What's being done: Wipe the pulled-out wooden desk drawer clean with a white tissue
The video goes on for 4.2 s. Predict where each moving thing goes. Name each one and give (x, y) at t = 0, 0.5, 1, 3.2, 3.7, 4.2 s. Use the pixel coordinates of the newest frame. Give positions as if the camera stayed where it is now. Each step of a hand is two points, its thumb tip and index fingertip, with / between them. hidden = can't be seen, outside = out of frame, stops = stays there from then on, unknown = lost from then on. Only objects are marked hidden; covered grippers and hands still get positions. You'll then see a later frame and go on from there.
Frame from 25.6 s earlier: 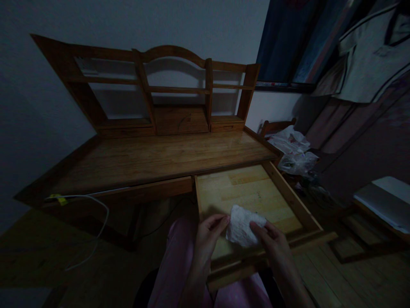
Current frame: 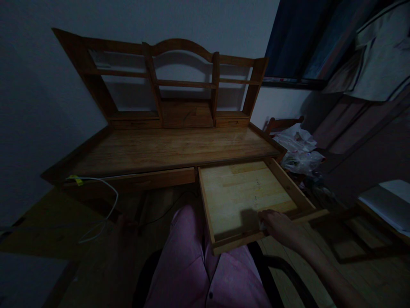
white tissue: (262, 226) (261, 225) (259, 224) (225, 235) (223, 228) (219, 226)
right hand: (269, 224)/(261, 224) (268, 224)/(259, 223) (266, 222)/(260, 223) (237, 241)/(225, 244) (231, 225)/(223, 224) (223, 230)/(215, 227)

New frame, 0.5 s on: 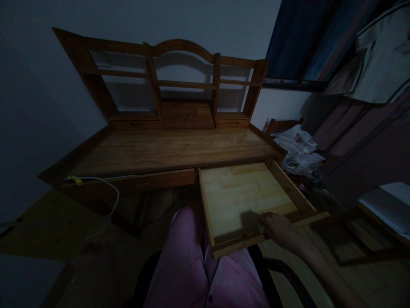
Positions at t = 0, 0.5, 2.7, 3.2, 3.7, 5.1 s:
white tissue: (261, 228) (260, 227) (225, 239) (223, 231) (219, 229) (257, 210)
right hand: (269, 227)/(259, 226) (267, 225)/(260, 226) (237, 245)/(225, 247) (232, 228)/(223, 227) (223, 233)/(215, 230) (259, 206)/(256, 202)

